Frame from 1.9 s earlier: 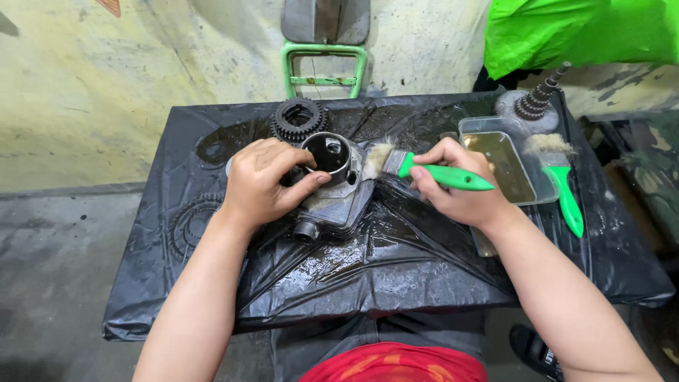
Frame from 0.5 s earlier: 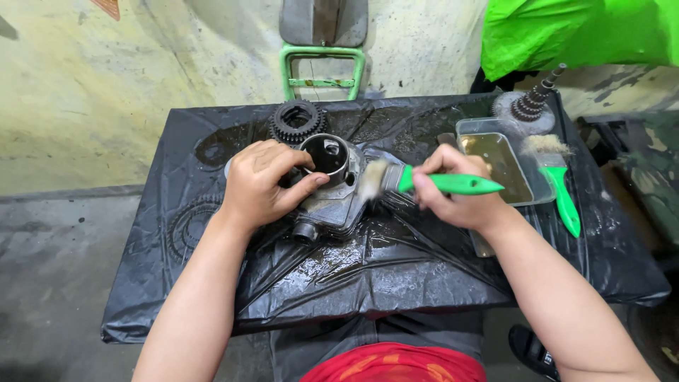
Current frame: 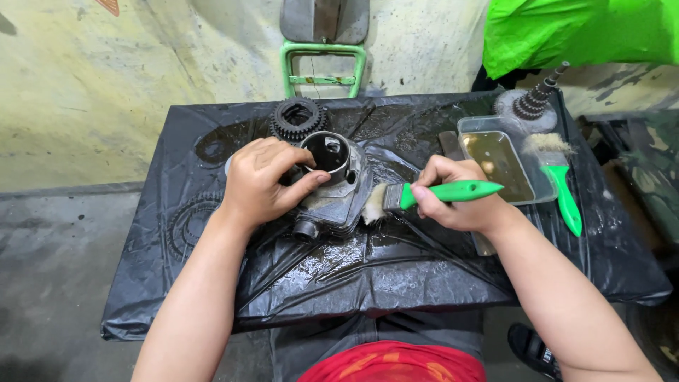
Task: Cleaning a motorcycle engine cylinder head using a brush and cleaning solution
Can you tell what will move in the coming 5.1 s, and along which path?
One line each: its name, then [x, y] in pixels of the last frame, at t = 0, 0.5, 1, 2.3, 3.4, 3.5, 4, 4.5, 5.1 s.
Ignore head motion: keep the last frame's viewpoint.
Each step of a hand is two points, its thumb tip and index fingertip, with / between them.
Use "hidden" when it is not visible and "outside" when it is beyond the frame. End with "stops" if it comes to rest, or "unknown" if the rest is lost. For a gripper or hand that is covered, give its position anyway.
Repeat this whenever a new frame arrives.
green-handled paintbrush: [428, 194] [426, 207] [425, 205] [425, 201] [421, 210] [424, 192] [424, 186] [427, 194] [425, 210]
right hand: [412, 190]/[423, 199] [411, 204]/[420, 211] [409, 202]/[416, 203] [407, 197]/[414, 209] [402, 208]/[410, 221] [411, 186]/[416, 199] [411, 178]/[413, 191] [414, 186]/[414, 199] [408, 202]/[405, 214]

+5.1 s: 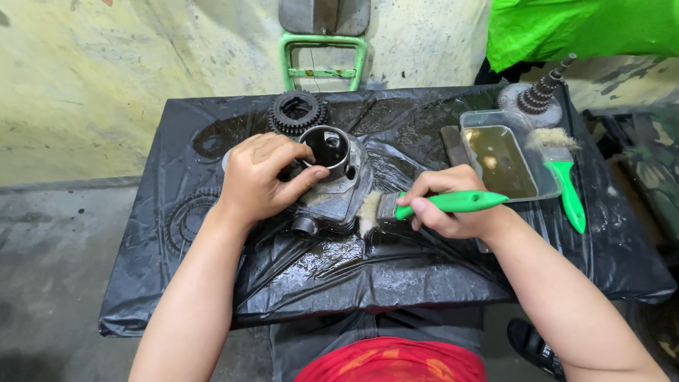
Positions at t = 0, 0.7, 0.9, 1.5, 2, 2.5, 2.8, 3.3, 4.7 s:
green-handled paintbrush: [425, 206] [425, 178] [424, 208] [425, 187] [427, 182] [427, 176] [423, 203] [423, 200] [429, 177]
right hand: [409, 198]/[405, 209] [415, 172]/[410, 173] [411, 205]/[405, 210] [414, 181]/[406, 182] [414, 175]/[411, 169] [413, 170]/[413, 162] [407, 202]/[409, 201] [409, 195]/[411, 194] [416, 174]/[421, 170]

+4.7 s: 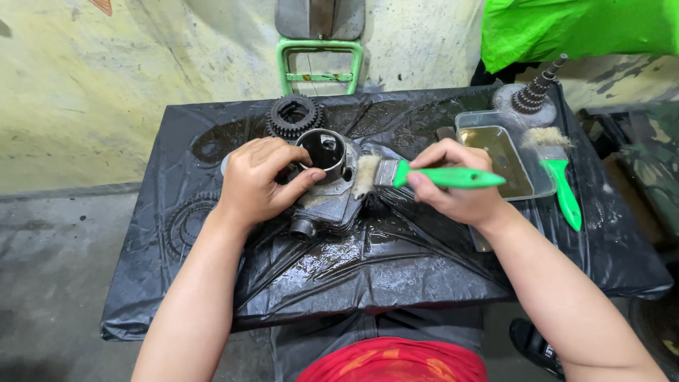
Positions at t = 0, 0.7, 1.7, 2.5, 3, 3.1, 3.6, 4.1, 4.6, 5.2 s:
green-handled paintbrush: [423, 176] [422, 177] [417, 167] [409, 120] [410, 123] [412, 129] [411, 133] [409, 132] [411, 139] [413, 176]
left hand: [321, 167]/[309, 163] [321, 167]/[309, 163] [321, 167]/[309, 163] [332, 166]/[320, 136] [315, 140]/[323, 127] stops
right hand: [411, 173]/[416, 169] [410, 176]/[413, 172] [408, 168]/[399, 160] [399, 115]/[390, 119] [405, 119]/[391, 118] [408, 123]/[394, 126] [406, 129]/[394, 128] [404, 129]/[391, 126] [406, 133]/[394, 136] [398, 170]/[402, 182]

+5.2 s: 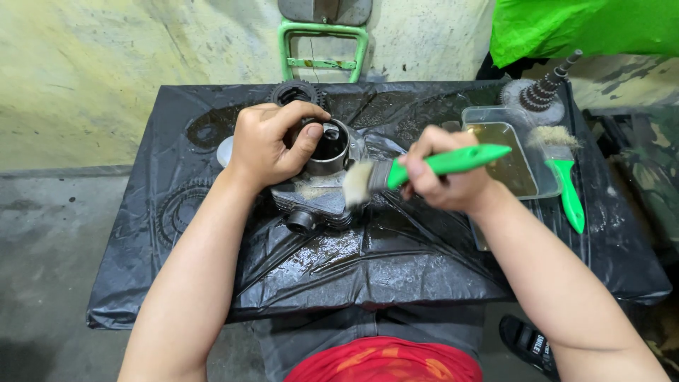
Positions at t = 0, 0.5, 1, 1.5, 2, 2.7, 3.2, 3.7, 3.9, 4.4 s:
green-handled paintbrush: [420, 169] [421, 166] [418, 160] [412, 167] [410, 208] [417, 164] [416, 165] [417, 177] stops
right hand: [405, 162]/[408, 174] [401, 159]/[413, 172] [403, 148]/[414, 162] [397, 163]/[399, 163] [395, 210]/[387, 208] [402, 155]/[401, 158] [399, 160]/[410, 163] [401, 169]/[412, 178] [396, 172]/[406, 178] [396, 174]/[403, 181]

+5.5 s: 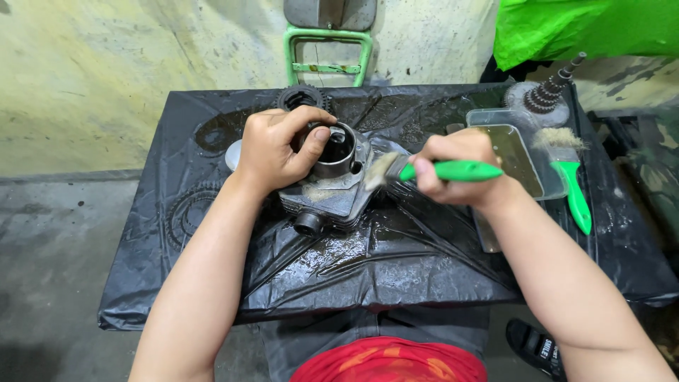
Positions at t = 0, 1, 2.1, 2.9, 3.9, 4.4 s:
green-handled paintbrush: [426, 171] [412, 190] [422, 188] [420, 177] [421, 166] [420, 181]
left hand: [326, 130]/[332, 121] [326, 130]/[334, 120] [325, 131]/[333, 122] [326, 131]/[333, 122] [333, 162]/[325, 121] [333, 160]/[325, 118]
right hand: [417, 162]/[424, 173] [397, 185]/[402, 197] [406, 181]/[398, 189] [402, 170]/[406, 177] [407, 153]/[404, 162] [403, 174]/[400, 180]

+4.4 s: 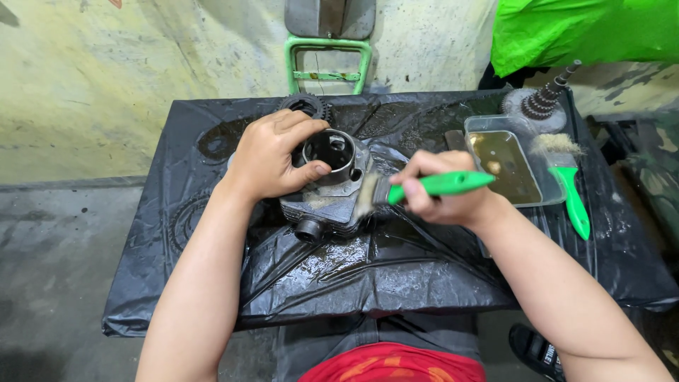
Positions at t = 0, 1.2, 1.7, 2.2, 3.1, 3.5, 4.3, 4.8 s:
green-handled paintbrush: [418, 188] [421, 176] [417, 191] [420, 193] [415, 204] [419, 195] [423, 171] [420, 176]
right hand: [401, 181]/[399, 186] [409, 166]/[404, 175] [402, 184]/[403, 186] [404, 184]/[402, 189] [401, 202]/[393, 204] [403, 193]/[399, 194] [409, 163]/[407, 168] [405, 169]/[402, 174]

